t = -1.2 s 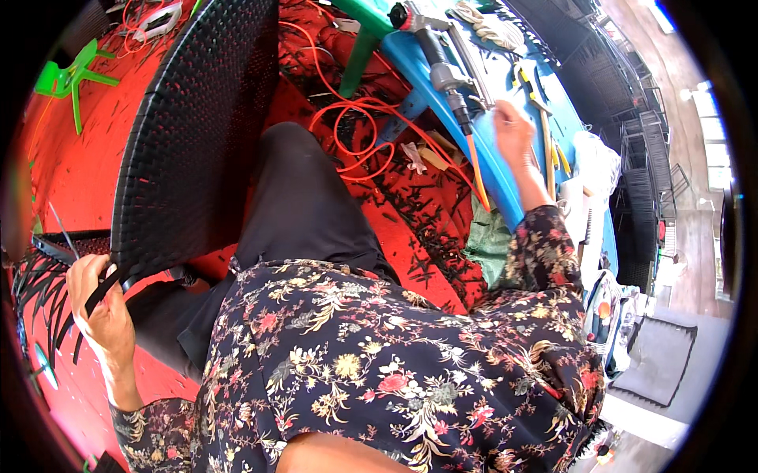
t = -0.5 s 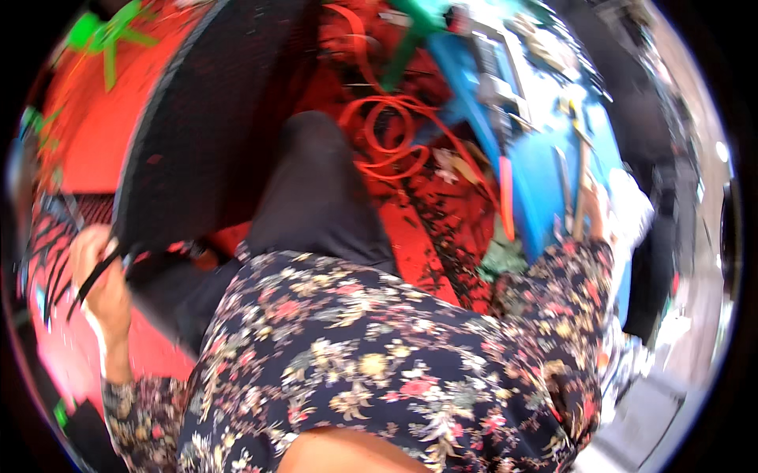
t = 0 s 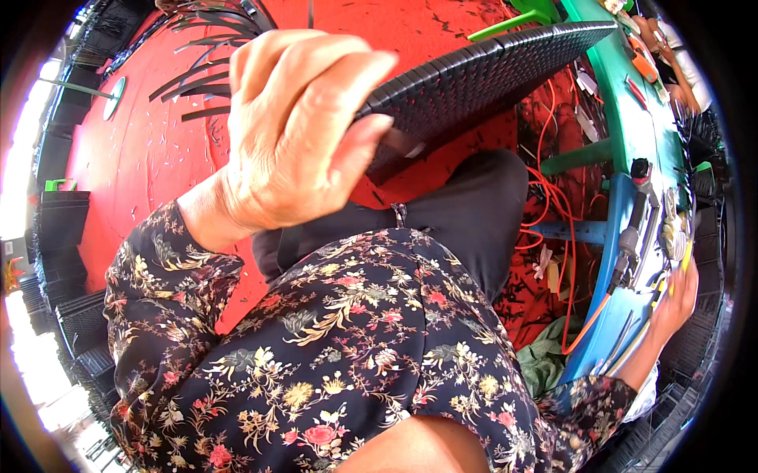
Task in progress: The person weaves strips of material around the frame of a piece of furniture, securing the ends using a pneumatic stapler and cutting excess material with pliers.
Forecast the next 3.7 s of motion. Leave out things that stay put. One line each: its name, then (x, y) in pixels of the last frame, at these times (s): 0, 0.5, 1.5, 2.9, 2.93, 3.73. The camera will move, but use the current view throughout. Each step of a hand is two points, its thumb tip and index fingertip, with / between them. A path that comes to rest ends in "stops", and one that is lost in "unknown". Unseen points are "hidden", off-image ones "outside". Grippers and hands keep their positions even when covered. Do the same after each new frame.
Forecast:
black woven furniture frame: (474, 92) (460, 95) (443, 126) (451, 138) (451, 138) (465, 88)
yellow-handled cutting pliers: (686, 254) (455, 255) (471, 100) (455, 119) (459, 114) hidden
left hand: (369, 112)/(394, 46) (457, 206)/(488, 178) (371, 134)/(388, 118) (362, 151)/(399, 118) (360, 149)/(393, 113) (351, 156)/(355, 138)
right hand: (680, 275)/(685, 259) (510, 311)/(489, 169) (511, 133)/(505, 65) (500, 123)/(473, 74) (499, 123)/(477, 73) (641, 305)/(654, 316)

